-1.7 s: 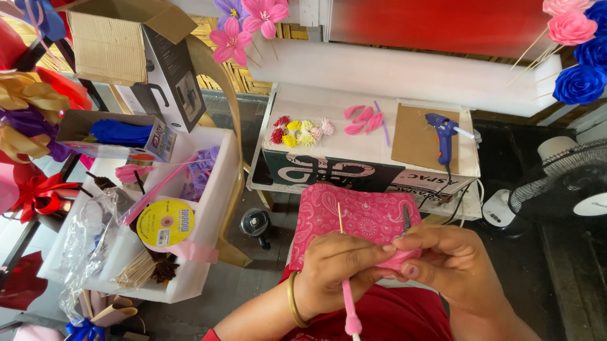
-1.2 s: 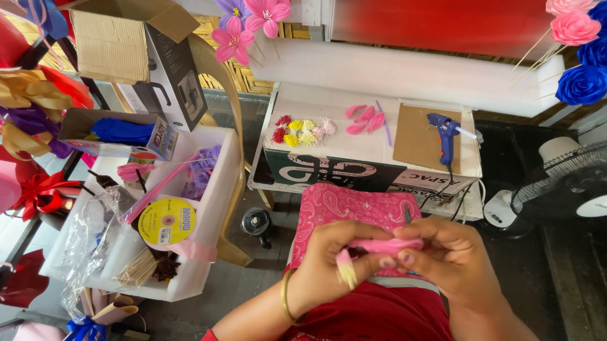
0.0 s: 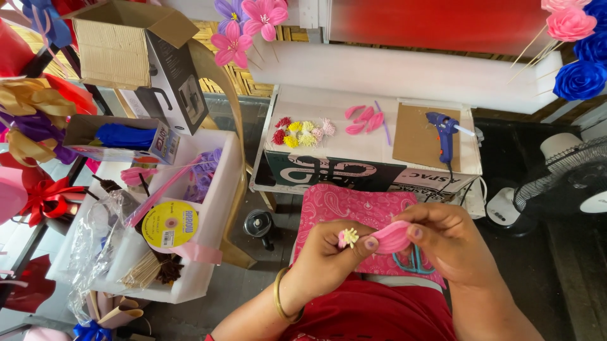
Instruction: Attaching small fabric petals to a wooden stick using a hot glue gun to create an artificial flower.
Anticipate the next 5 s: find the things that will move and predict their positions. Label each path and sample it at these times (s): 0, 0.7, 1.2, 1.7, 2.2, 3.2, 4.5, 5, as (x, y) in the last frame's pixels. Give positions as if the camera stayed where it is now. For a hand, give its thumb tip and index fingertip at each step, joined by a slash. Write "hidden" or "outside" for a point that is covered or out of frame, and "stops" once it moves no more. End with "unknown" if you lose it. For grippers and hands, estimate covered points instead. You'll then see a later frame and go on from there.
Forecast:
wooden stick with pink wrap and yellow stamens: (345, 239) (349, 242) (347, 247) (356, 263) (351, 255) (342, 263) (304, 239) (349, 229)
pink fabric petal: (391, 237) (392, 239) (396, 228) (398, 227) (396, 219) (385, 250) (372, 238) (385, 244)
left hand: (377, 243)/(380, 247) (377, 242)/(383, 250) (383, 248)/(382, 251) (389, 260)/(381, 260) (385, 257)/(383, 245) (371, 252)/(372, 220) (339, 257)/(350, 206) (391, 251)/(387, 246)
right hand: (406, 230)/(395, 223) (405, 231)/(399, 218) (397, 238)/(389, 247) (389, 237)/(390, 252) (390, 226)/(390, 243) (393, 245)/(397, 264) (390, 231)/(398, 223) (395, 226)/(398, 217)

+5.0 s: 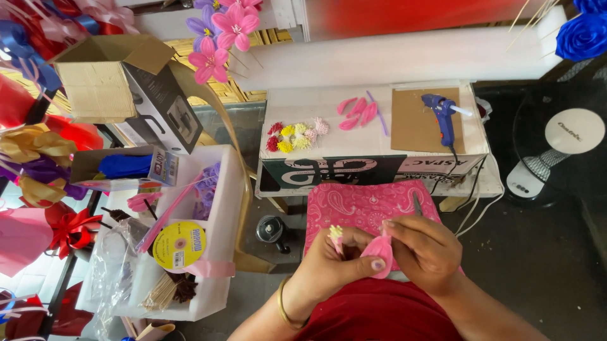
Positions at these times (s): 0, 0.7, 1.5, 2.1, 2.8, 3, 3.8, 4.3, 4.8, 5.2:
wooden stick with pink wrap and yellow stamens: (338, 245) (350, 221) (319, 214) (314, 220) (313, 226) (314, 226) (316, 214) (319, 211) (347, 214) (354, 220)
pink fabric petal: (377, 256) (378, 240) (352, 223) (349, 231) (346, 236) (347, 235) (344, 222) (350, 215) (378, 221) (439, 216)
blue hot glue gun: (443, 116) (443, 116) (438, 110) (452, 214) (442, 221) (443, 220) (449, 124) (439, 109) (438, 115) (438, 115)
left hand: (383, 265)/(380, 258) (377, 229)/(373, 247) (351, 220)/(353, 223) (346, 232)/(347, 234) (349, 238)/(343, 238) (347, 236)/(345, 238) (342, 218)/(343, 226) (349, 215)/(355, 219) (371, 221)/(380, 219) (356, 225)/(374, 217)
right hand: (388, 234)/(389, 226) (386, 223)/(386, 217) (426, 116)/(439, 120) (456, 227)/(447, 222) (445, 234)/(448, 232) (445, 234)/(450, 233) (446, 140)/(447, 144) (432, 118)/(447, 125) (379, 239)/(383, 230) (435, 213)/(448, 207)

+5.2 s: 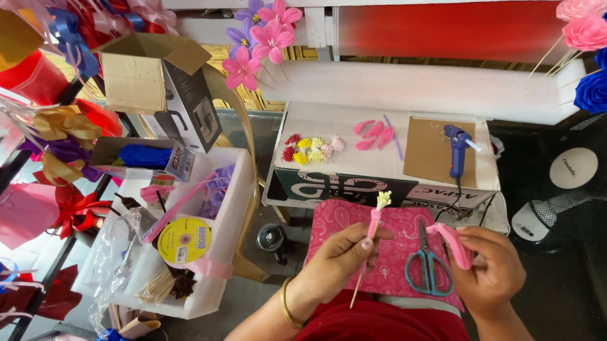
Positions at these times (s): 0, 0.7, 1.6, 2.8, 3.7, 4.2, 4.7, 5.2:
wooden stick with pink wrap and yellow stamens: (370, 237) (384, 259) (384, 280) (324, 271) (387, 287) (387, 306) stops
pink fabric petal: (452, 244) (440, 310) (415, 317) (338, 295) (397, 320) (387, 332) (401, 335) (401, 335)
left hand: (372, 242)/(390, 237) (381, 266)/(387, 259) (390, 297)/(391, 267) (324, 277)/(323, 263) (387, 293)/(390, 280) (386, 314)/(385, 301) (390, 320)/(379, 259) (388, 315)/(389, 289)
right hand: (448, 241)/(463, 237) (437, 314)/(439, 298) outside/(423, 315) (357, 307)/(359, 283) (419, 328)/(409, 310) (392, 334)/(388, 326) (410, 336)/(399, 323) (419, 339)/(411, 324)

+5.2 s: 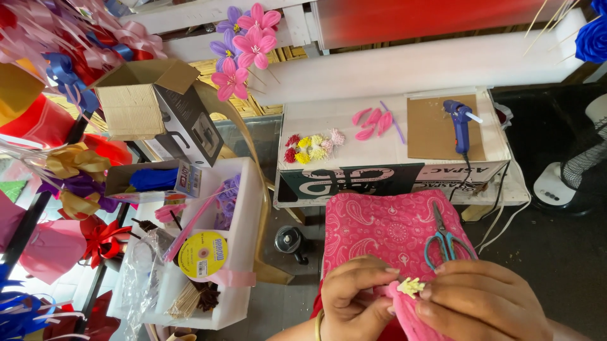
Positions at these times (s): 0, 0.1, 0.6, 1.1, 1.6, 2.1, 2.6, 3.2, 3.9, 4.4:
wooden stick with pink wrap and yellow stamens: (393, 289) (397, 289) (401, 297) (400, 290) (398, 282) (394, 258) (393, 257) (384, 268) (428, 247) (517, 231)
pink fabric petal: (411, 319) (408, 320) (403, 320) (401, 318) (403, 315) (431, 275) (417, 293) (355, 279) (410, 231) (533, 198)
left hand: (395, 301)/(394, 275) (395, 302)/(395, 281) (396, 303)/(399, 286) (400, 296)/(398, 281) (397, 302)/(390, 257) (395, 279)/(396, 244) (394, 271)/(389, 271) (390, 279)/(394, 268) (334, 236)/(345, 247) (301, 246)/(298, 238)
right hand: (431, 321)/(420, 308) (421, 323)/(415, 311) (407, 314)/(414, 307) (403, 309)/(403, 316) (418, 314)/(402, 305) (410, 278)/(408, 251) (398, 283)/(399, 265) (384, 296)/(381, 272) (416, 263)/(412, 256) (496, 238)/(502, 228)

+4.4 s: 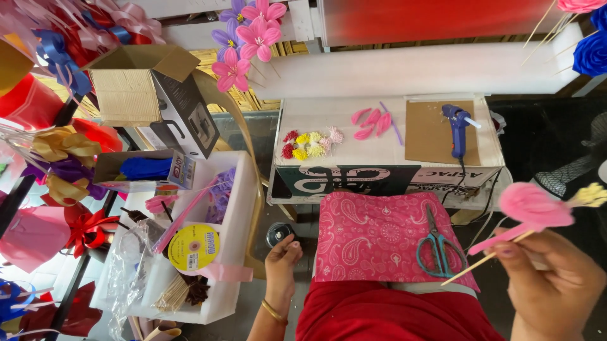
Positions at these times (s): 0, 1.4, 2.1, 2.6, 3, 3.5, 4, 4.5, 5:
wooden stick with pink wrap and yellow stamens: (517, 237) (406, 265) (395, 268) (398, 274) (406, 279) (477, 260) (492, 246) (487, 325) (441, 337)
pink fabric petal: (534, 206) (378, 283) (371, 296) (375, 301) (369, 284) (452, 259) (526, 223) outside outside
left hand: (297, 244)/(293, 236) (394, 277)/(402, 250) (396, 277)/(400, 267) (397, 277)/(397, 272) (391, 284)/(391, 211) (297, 225)/(303, 230) (298, 245)/(301, 252) outside/(378, 276) (399, 335)/(382, 279)
right hand: (495, 243)/(502, 233) (403, 289)/(400, 281) (409, 290)/(406, 273) (404, 290)/(402, 277) (419, 290)/(417, 278) (472, 276)/(480, 255) (489, 260)/(487, 232) (426, 324)/(420, 299) (411, 321)/(405, 318)

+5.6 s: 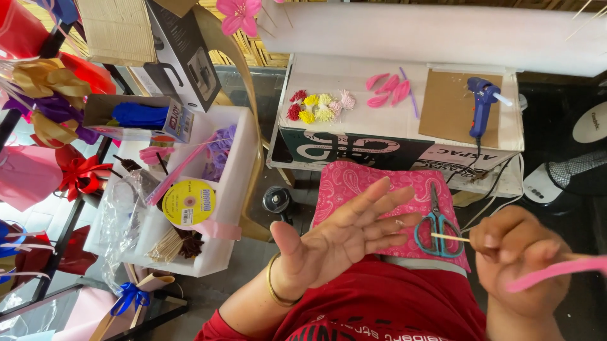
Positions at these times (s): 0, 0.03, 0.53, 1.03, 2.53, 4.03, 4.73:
wooden stick with pink wrap and yellow stamens: (536, 254) (532, 258) (460, 290) (572, 230) (398, 227) (400, 246) (346, 202)
pink fabric petal: (448, 334) (449, 334) (450, 330) hidden (380, 244) (373, 269) (323, 215)
left hand: (275, 228)/(385, 184) (277, 227)/(385, 184) (310, 240)/(411, 197) (207, 176)/(289, 148) (404, 245)/(395, 221) (396, 256)/(402, 239) (357, 192)/(358, 193)
right hand: (527, 243)/(499, 254) (511, 250)/(489, 252) (426, 250)/(425, 243) (585, 233)/(596, 217) (389, 252)/(392, 239) (396, 263)/(396, 252) (349, 242)/(349, 236)

